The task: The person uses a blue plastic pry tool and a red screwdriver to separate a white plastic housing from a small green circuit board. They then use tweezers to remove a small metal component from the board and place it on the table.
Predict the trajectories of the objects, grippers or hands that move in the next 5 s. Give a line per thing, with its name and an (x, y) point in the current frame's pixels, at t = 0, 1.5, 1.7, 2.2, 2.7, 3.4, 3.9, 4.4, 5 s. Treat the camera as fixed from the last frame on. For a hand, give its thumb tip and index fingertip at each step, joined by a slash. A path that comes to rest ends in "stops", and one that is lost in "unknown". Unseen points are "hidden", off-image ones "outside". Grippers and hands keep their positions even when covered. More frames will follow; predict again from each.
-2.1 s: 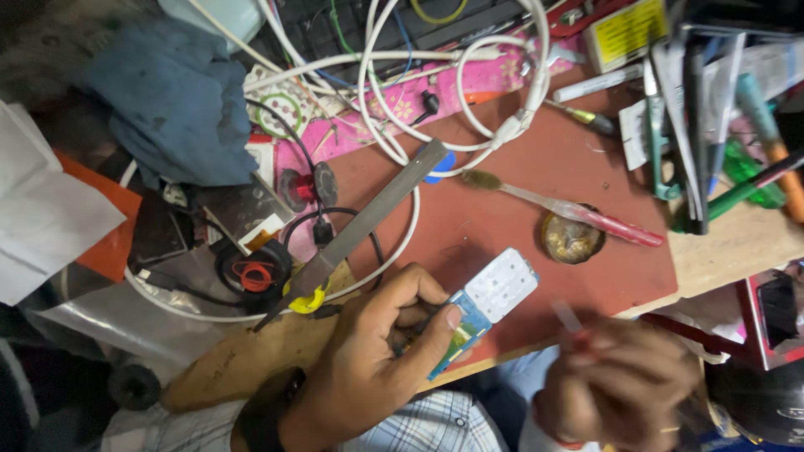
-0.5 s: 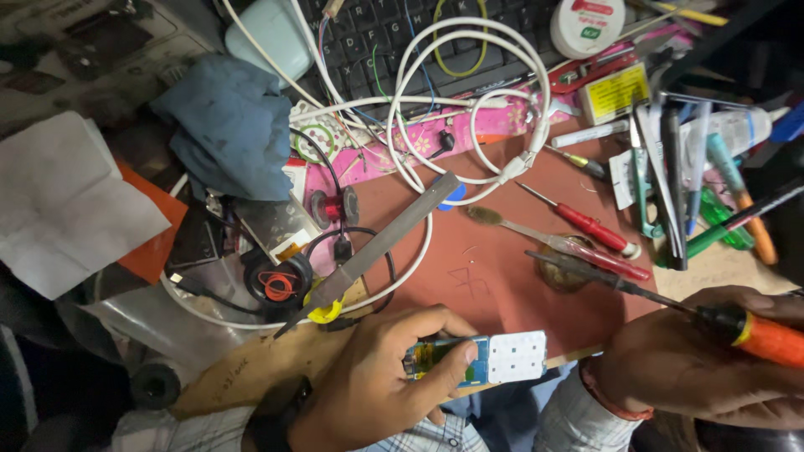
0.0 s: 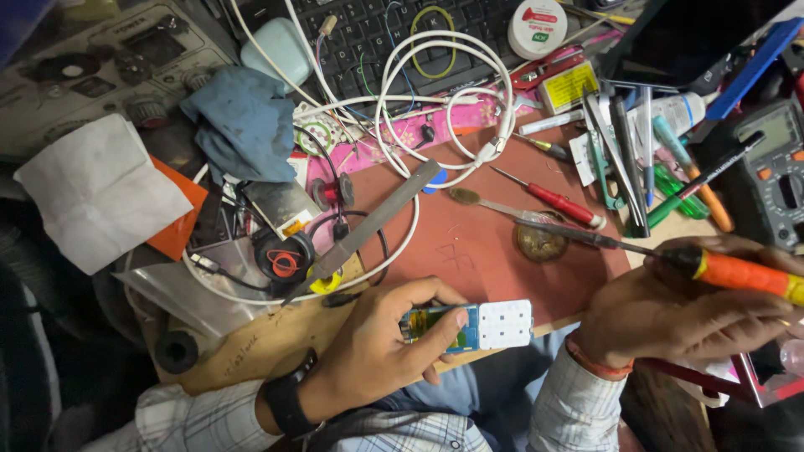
small circuit board with white keypad: (467, 326) (470, 329) (470, 329) (465, 313) (461, 305) (462, 299) stops
orange-handled soldering iron: (678, 260) (601, 228) (601, 227) (642, 247) (659, 337) (642, 370) (642, 372) (636, 367) (648, 375)
left hand: (461, 321)/(462, 325) (466, 324)/(465, 326) (465, 322)/(465, 324) (463, 314)/(455, 313) (455, 310)/(447, 307) (455, 310)/(441, 300) stops
right hand: (783, 317)/(761, 266) (679, 247)/(677, 218) (678, 247)/(679, 217) (729, 282)/(688, 246) (698, 302)/(748, 360) (663, 366)/(677, 359) (700, 390)/(659, 355) (693, 404)/(654, 348) (697, 386)/(661, 352)

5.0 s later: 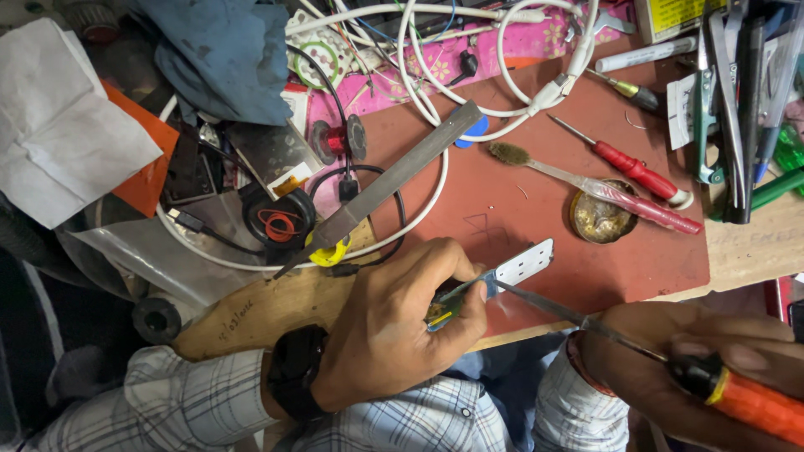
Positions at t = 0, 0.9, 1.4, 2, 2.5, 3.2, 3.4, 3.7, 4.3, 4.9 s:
orange-handled soldering iron: (693, 373) (689, 371) (687, 370) (690, 372) (687, 371) (688, 372) (698, 378) (689, 381) (683, 386) (677, 386)
right hand: (755, 396)/(714, 348) (755, 401)/(721, 343) (761, 409)/(738, 337) (727, 360)/(768, 413) (741, 412)/(764, 348) (763, 429)/(732, 354) (756, 416)/(754, 365) (710, 377)/(755, 405) (712, 378)/(728, 419) (708, 380)/(754, 413)

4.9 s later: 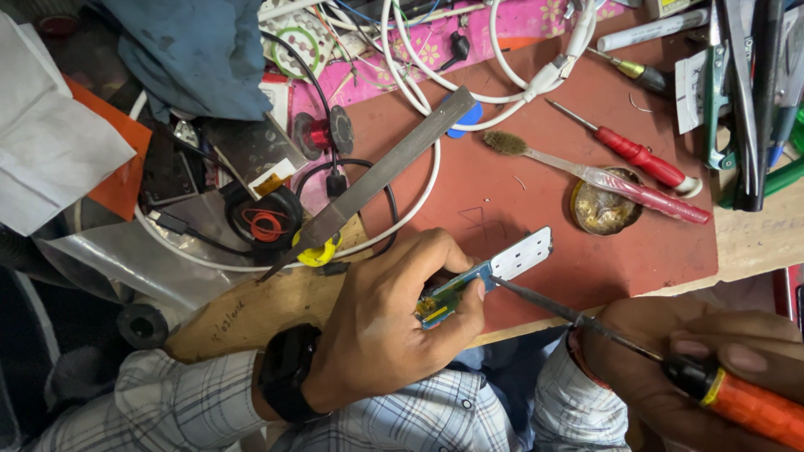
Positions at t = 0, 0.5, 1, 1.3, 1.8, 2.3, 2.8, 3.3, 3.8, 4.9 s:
right hand: (720, 368)/(769, 401) (737, 382)/(777, 361) (733, 372)/(773, 353) (754, 409)/(755, 357) (730, 380)/(783, 388) (751, 405)/(781, 367) (743, 400)/(774, 368) (747, 399)/(761, 359) (720, 377)/(783, 395) (739, 375)/(801, 412)

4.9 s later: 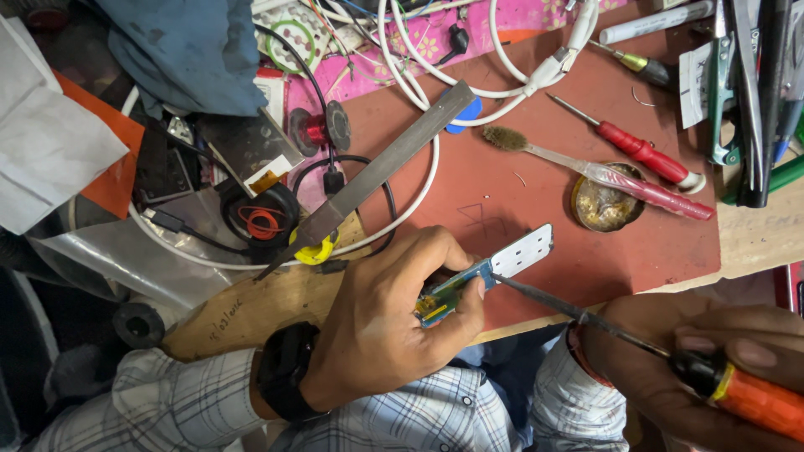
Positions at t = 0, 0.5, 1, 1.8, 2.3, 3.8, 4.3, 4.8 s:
small circuit board with white keypad: (484, 272) (485, 272) (483, 273) (483, 274) (490, 292) (479, 306) (507, 288) (501, 274)
orange-handled soldering iron: (695, 369) (692, 368) (691, 367) (727, 377) (786, 353) outside (798, 306) (793, 311)
left hand: (480, 289)/(457, 279) (480, 289)/(457, 278) (478, 290)/(458, 277) (478, 288)/(457, 277) (480, 299)/(483, 266) (490, 295)/(504, 243) (523, 256)/(532, 215) (469, 329)/(491, 296)
right hand: (744, 365)/outside (765, 409)/(757, 344) (734, 387)/(792, 382) (771, 387)/(793, 374) outside/(781, 346) outside outside/(802, 310) outside/(798, 316)

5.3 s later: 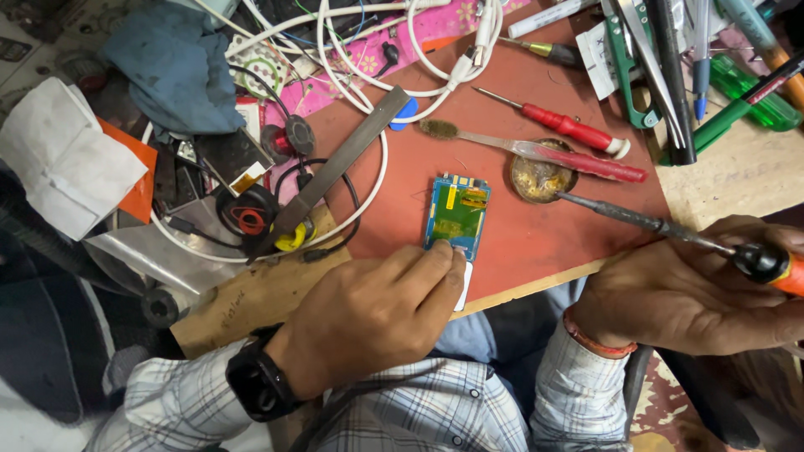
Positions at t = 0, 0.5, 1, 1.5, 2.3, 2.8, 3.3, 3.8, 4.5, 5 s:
orange-handled soldering iron: (759, 261) (757, 262) (757, 264) (755, 265) outside hidden hidden hidden hidden hidden
left hand: (442, 285)/(448, 264) (444, 288)/(444, 272) (440, 281)/(445, 258) (444, 285)/(436, 280) (441, 291)/(442, 249) (462, 292)/(439, 218) (445, 286)/(442, 214) (441, 280)/(439, 208) (440, 281)/(438, 205) (439, 277)/(439, 200)
right hand: outside/(788, 259) (801, 317)/(784, 259) (798, 318)/(769, 262) outside/(797, 262) outside outside unknown

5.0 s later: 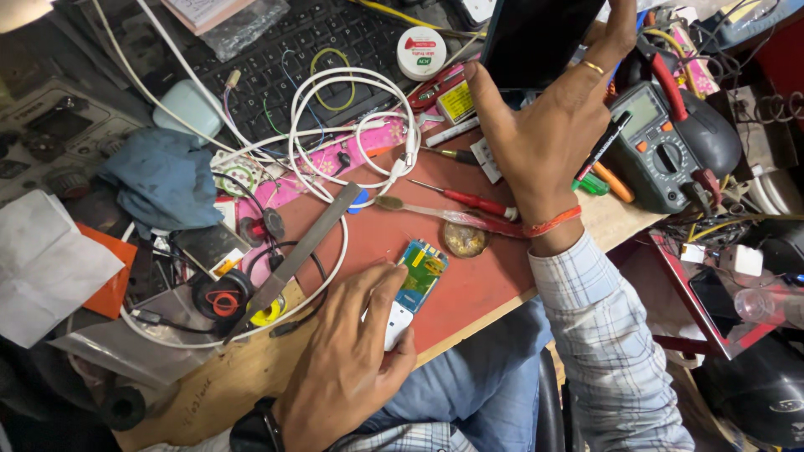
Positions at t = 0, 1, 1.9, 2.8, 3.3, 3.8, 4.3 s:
small circuit board with white keypad: (407, 294) (409, 294) (413, 308) (422, 309) (423, 305) (423, 303) (424, 297)
silver metal tweezers: (515, 157) (515, 157) (515, 157) (515, 157) (515, 157) (514, 165) (587, 274)
left hand: (403, 332)/(398, 267) (411, 329)/(392, 256) (411, 340)/(400, 265) (414, 340)/(403, 270) (420, 337)/(404, 268) stops
right hand: (488, 84)/(622, 11) (490, 87)/(637, 15) (582, 174)/(587, 163) (569, 175)/(579, 154) (537, 187)/(546, 166) (551, 214)/(558, 173) (551, 290)/(574, 279)

